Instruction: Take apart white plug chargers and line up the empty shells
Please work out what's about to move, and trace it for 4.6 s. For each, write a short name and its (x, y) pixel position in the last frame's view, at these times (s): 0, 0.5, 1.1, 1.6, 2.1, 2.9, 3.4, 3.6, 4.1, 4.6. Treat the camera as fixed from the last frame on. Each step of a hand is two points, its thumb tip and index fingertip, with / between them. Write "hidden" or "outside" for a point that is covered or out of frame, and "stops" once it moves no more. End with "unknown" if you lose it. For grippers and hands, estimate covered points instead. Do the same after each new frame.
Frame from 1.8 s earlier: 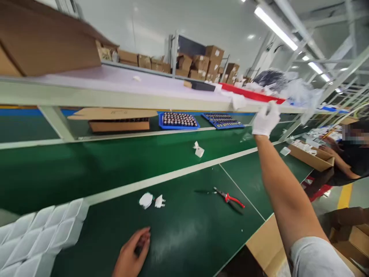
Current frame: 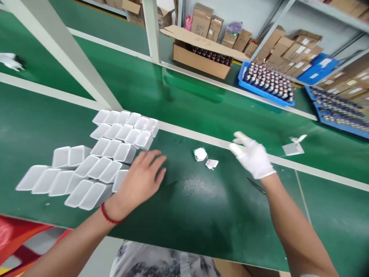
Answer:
white plastic charger shell: (144, 139) (164, 153) (198, 185) (198, 187) (197, 187) (198, 187) (198, 187) (199, 187) (206, 183) (206, 185)
circuit board with white plug cap: (201, 155) (211, 161) (212, 185) (204, 184) (201, 181) (200, 178) (199, 178) (201, 177) (206, 175) (205, 176)
left hand: (163, 169)/(167, 160) (170, 161)/(167, 160) (198, 196)/(204, 174) (199, 195)/(203, 179) (198, 194)/(203, 179) (197, 195)/(202, 179) (198, 194)/(202, 178) (199, 193)/(202, 178) (198, 194)/(205, 178) (189, 178)/(196, 170)
right hand: (232, 143)/(238, 134) (207, 171)/(214, 153) (212, 197)/(217, 178) (209, 190)/(210, 185) (205, 188)/(210, 186) (207, 189)/(208, 186) (207, 187)/(209, 187) (206, 192)/(201, 184) (204, 192)/(202, 181) unknown

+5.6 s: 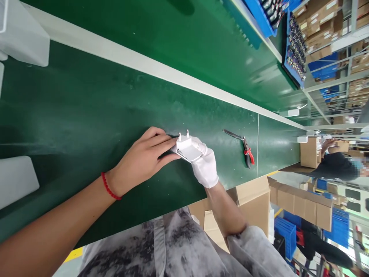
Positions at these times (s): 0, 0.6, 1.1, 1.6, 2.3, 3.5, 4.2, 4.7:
white plastic charger shell: (187, 151) (186, 152) (197, 150) (205, 145) hidden (256, 69) stops
circuit board with white plug cap: (187, 146) (191, 143) (215, 137) (213, 119) (269, 53) stops
white plastic charger shell: (20, 32) (20, 32) (20, 32) (20, 32) (20, 32) (164, 147) (166, 148) (167, 149)
circuit board with white plug cap: hidden hidden hidden hidden hidden (210, 169) (164, 147) (165, 141)
left hand: (178, 155)/(181, 144) (175, 150)/(180, 143) (175, 150)/(178, 138) (171, 149)/(176, 139) outside (171, 158)/(171, 134) (168, 158)/(171, 135) (168, 158)/(171, 135)
right hand: (184, 151)/(181, 141) (188, 150)/(182, 136) (200, 145)/(197, 132) (214, 130)/(205, 120) unknown

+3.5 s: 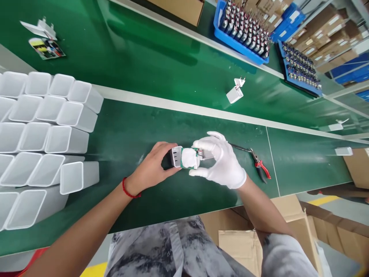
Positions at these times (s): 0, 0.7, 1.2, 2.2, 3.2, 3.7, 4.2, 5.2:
white plastic charger shell: (174, 157) (175, 158) (175, 157) (175, 158) (179, 152) (182, 153) (170, 150) (176, 147)
circuit board with white plug cap: (190, 158) (169, 149) (171, 148) (172, 148) (179, 143) (187, 144) (163, 143) (171, 148)
left hand: (179, 165)/(178, 146) (177, 166)/(178, 147) (176, 166)/(179, 147) (176, 166)/(178, 147) (174, 162)/(179, 151) (164, 155)/(171, 151) (169, 159)/(172, 144) (166, 154)/(174, 148)
right hand: (189, 173)/(190, 149) (179, 163)/(176, 153) (180, 159)/(181, 150) (180, 159)/(180, 148) (186, 162)/(183, 150) (191, 163)/(186, 148) unknown

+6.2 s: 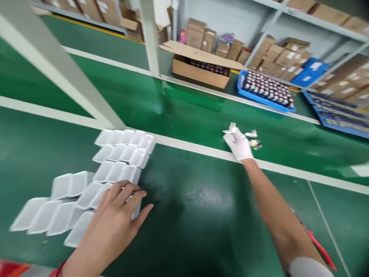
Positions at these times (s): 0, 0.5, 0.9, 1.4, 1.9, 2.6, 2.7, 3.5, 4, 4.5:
white plastic charger shell: (230, 136) (352, 165) stops
circuit board with white plug cap: (232, 129) (249, 159) stops
white plastic charger shell: (135, 206) (129, 209) (143, 214) (206, 208) (202, 207) (202, 208) (202, 208) (204, 208) (205, 200) (204, 200)
circuit board with white plug cap: (255, 143) (262, 144) (273, 155) (232, 215) (207, 209) (207, 207) (206, 207) (207, 205) (207, 195) (207, 199)
left hand: (147, 202)/(147, 196) (127, 222)/(130, 209) (139, 229)/(146, 227) (205, 220)/(209, 193) (203, 218)/(206, 188) (203, 218)/(207, 189) (203, 218)/(206, 189) (203, 220)/(206, 188) (200, 216)/(204, 190) (188, 198)/(192, 182)
right hand: (224, 137)/(227, 130) (253, 145)/(256, 142) (273, 150)/(271, 149) (241, 233)/(251, 183) (211, 223)/(222, 188) (210, 222)/(220, 186) (210, 222)/(220, 185) (208, 228)/(218, 187) (207, 212)/(206, 200) (213, 208)/(210, 196)

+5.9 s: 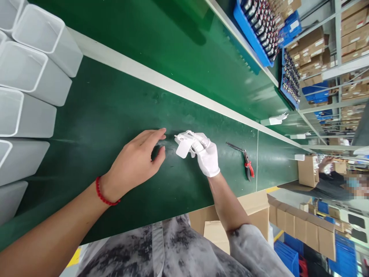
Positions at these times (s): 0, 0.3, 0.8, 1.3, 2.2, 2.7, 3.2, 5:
white plastic charger shell: (195, 143) (190, 142) (211, 129) (222, 71) (275, 111) stops
circuit board with white plug cap: (186, 144) (183, 144) (216, 114) (232, 55) (285, 103) stops
white plastic charger shell: (12, 200) (12, 200) (12, 200) (12, 200) hidden hidden (152, 147) (165, 152)
left hand: (163, 147)/(168, 132) (164, 147)/(169, 131) (164, 147)/(169, 133) (162, 148)/(171, 136) (158, 191)/(168, 173) unknown
right hand: (193, 139)/(188, 133) (194, 152)/(202, 127) (217, 121)/(202, 116) (218, 76)/(228, 62) (204, 144)/(205, 136) (204, 154)/(205, 147) (204, 154)/(204, 145) (205, 151)/(206, 140)

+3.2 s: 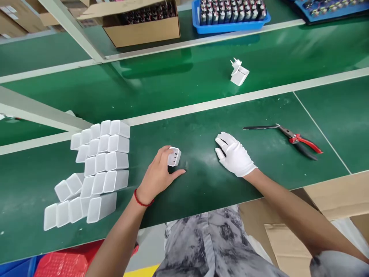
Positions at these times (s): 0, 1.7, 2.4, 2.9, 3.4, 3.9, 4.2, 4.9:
white plastic charger shell: (174, 157) (184, 157) (190, 159) (187, 156) (182, 156) (184, 157) stops
circuit board with white plug cap: hidden (103, 107) (108, 105) (134, 106) (170, 151) (169, 151) (169, 151) (176, 147)
right hand: (218, 147)/(215, 140) (215, 144)/(212, 135) (111, 112)/(123, 102) (152, 114)/(151, 98) (182, 157)/(176, 145) (177, 155)/(179, 147) (175, 156)/(180, 150) (183, 164)/(173, 156)

